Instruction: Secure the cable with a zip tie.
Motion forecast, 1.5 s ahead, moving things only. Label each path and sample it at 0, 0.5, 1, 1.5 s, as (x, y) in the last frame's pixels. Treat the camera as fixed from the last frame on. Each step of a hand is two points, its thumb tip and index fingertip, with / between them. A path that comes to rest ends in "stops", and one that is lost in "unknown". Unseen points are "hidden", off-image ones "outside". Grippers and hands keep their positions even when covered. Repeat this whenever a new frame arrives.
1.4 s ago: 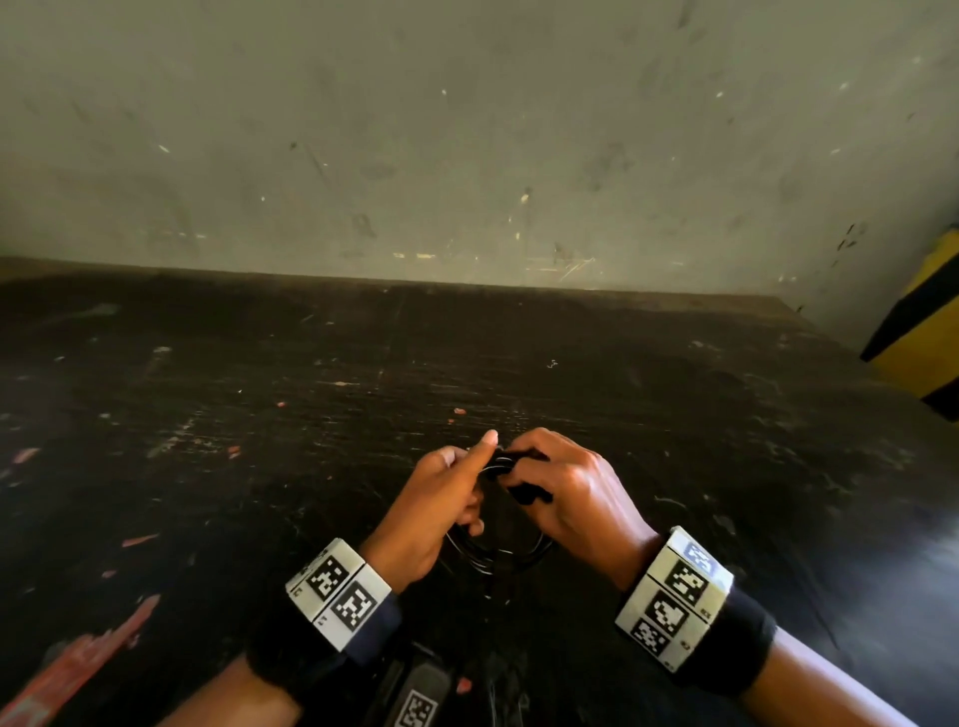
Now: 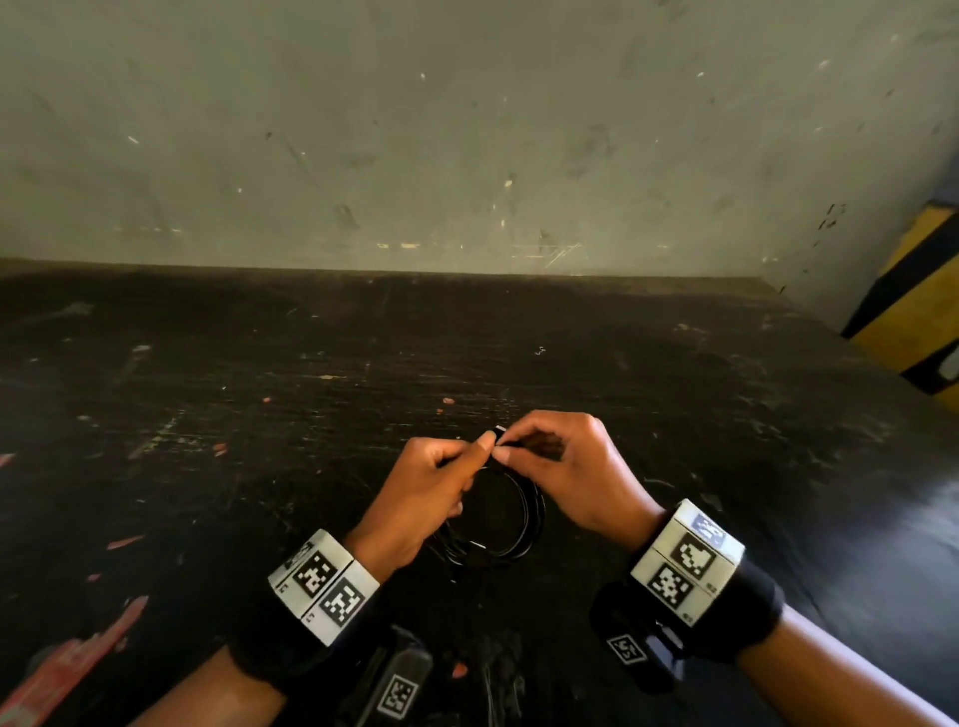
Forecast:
coiled black cable: (487, 507) (490, 520) (535, 500) (522, 555)
left hand: (491, 435)/(496, 473) (494, 441)/(498, 486) (507, 512)/(513, 507) (474, 554)/(474, 547)
right hand: (499, 453)/(492, 442) (508, 459)/(503, 426) (582, 475)/(581, 454) (567, 556)/(569, 547)

